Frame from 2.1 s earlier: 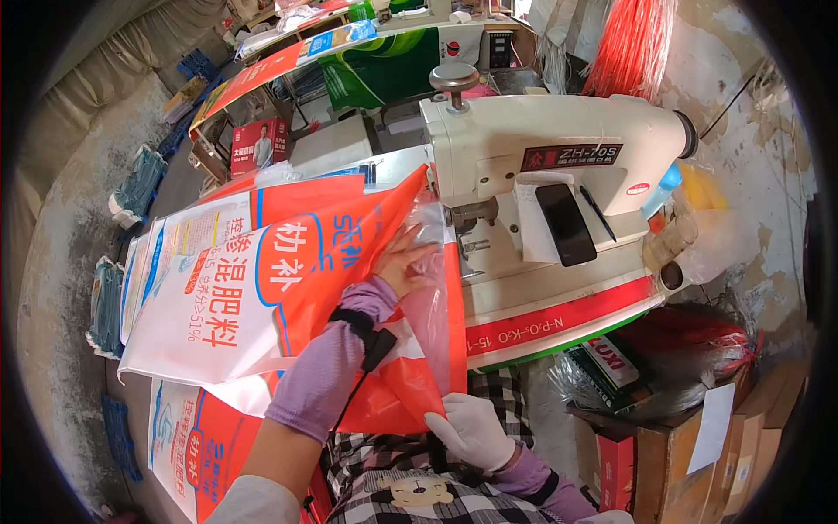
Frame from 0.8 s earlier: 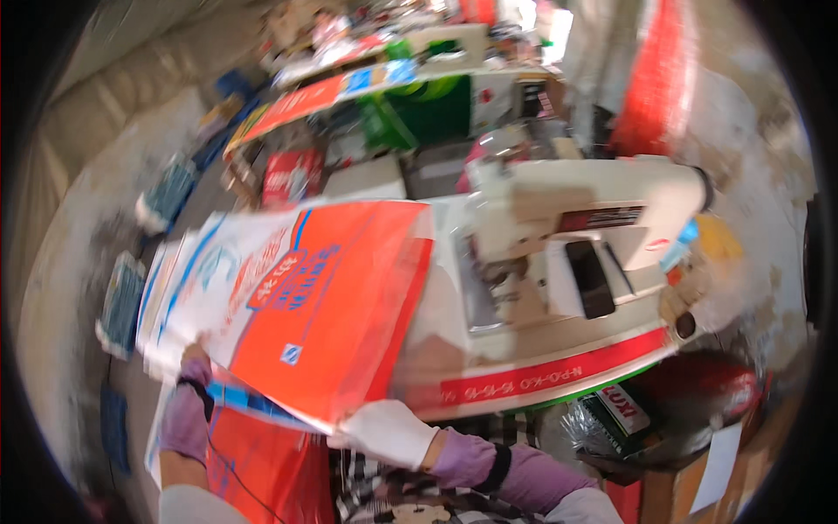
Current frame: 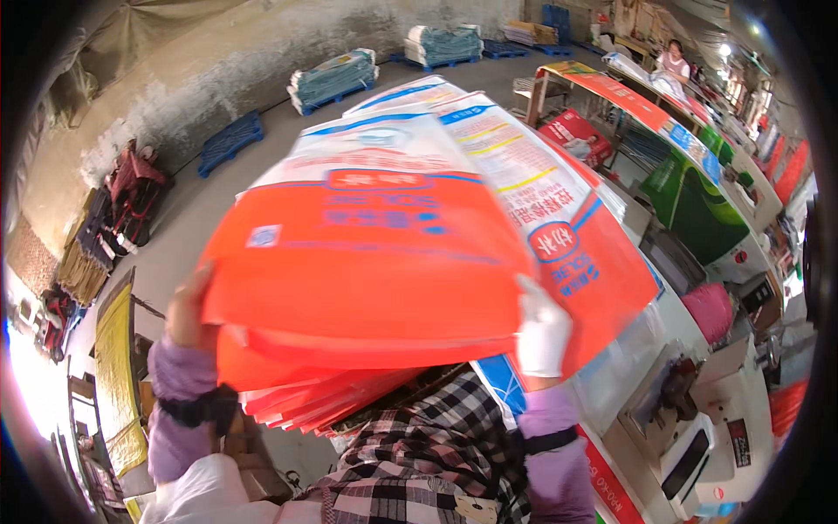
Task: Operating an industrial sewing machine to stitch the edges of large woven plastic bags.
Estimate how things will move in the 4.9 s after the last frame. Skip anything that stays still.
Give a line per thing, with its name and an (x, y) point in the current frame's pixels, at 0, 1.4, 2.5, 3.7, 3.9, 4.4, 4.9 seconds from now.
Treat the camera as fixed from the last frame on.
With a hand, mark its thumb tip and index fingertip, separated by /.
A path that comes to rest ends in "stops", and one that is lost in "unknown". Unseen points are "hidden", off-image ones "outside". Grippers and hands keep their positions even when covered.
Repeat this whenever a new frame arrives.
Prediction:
orange and white woven fertilizer bag: (373, 223) (364, 275) stops
orange and white woven fertilizer bag: (534, 210) (534, 235) (533, 226) (524, 256) (520, 252) (509, 260) (543, 277)
left hand: (215, 271)/(234, 274) (575, 394)/(579, 388) (558, 361)/(569, 348) (409, 348)/(405, 345) (402, 334)/(395, 331) (367, 336)/(376, 322) (649, 245)/(665, 249)
right hand: (529, 305)/(526, 287) (607, 388)/(584, 397) (565, 358)/(570, 360) (634, 366)/(642, 366) (611, 367)/(620, 362) (608, 347)/(624, 321) (570, 448)/(586, 430)

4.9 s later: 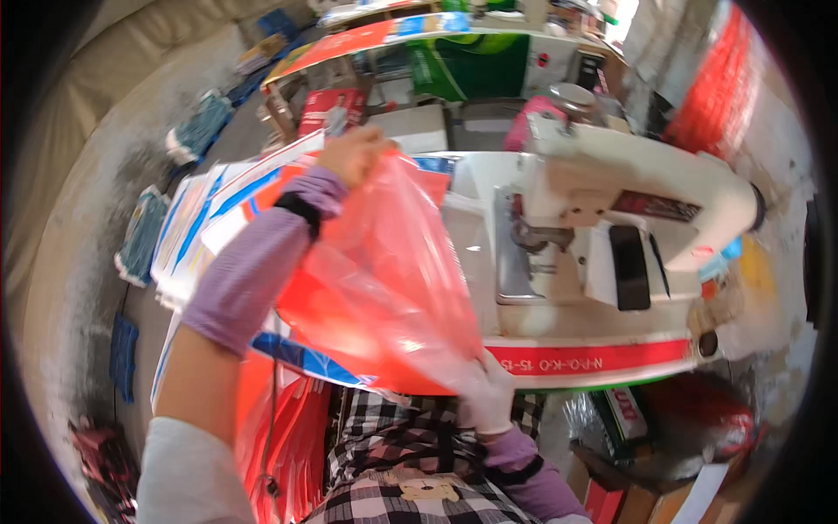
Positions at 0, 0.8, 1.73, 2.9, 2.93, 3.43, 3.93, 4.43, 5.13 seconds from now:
orange and white woven fertilizer bag: (327, 269) (382, 311) (398, 281) (392, 247) (372, 253) (386, 264) (352, 248) (378, 229) (342, 275)
left hand: (367, 161)/(385, 147) (486, 235)/(498, 237) (461, 447)/(477, 436) (479, 458)/(492, 421) (481, 445)/(496, 406) (464, 408)/(447, 405) (397, 394)/(469, 354) (167, 170)/(169, 170) (469, 264)/(469, 249)
right hand: (462, 376)/(463, 348) (507, 426)/(510, 413) (488, 363)/(477, 349) (491, 305)/(520, 268) (487, 307)/(518, 268) (487, 404)/(519, 357) (476, 306)/(488, 297) (463, 382)/(467, 382) (469, 417)/(469, 424)

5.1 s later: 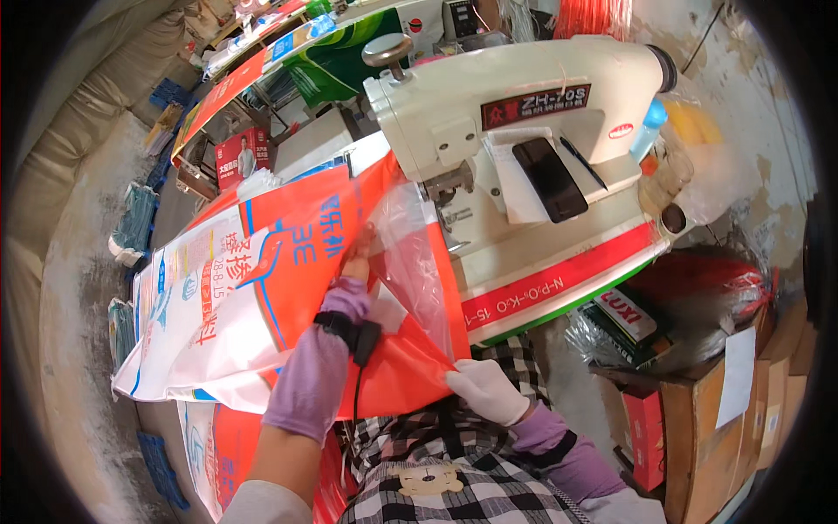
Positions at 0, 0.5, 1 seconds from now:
orange and white woven fertilizer bag: (285, 295) (293, 301) (285, 266)
left hand: (400, 240)/(398, 226) (448, 284)/(449, 253) (232, 352)/(227, 318)
right hand: (450, 382)/(455, 389) (459, 389)/(471, 390) (442, 350)/(448, 349)

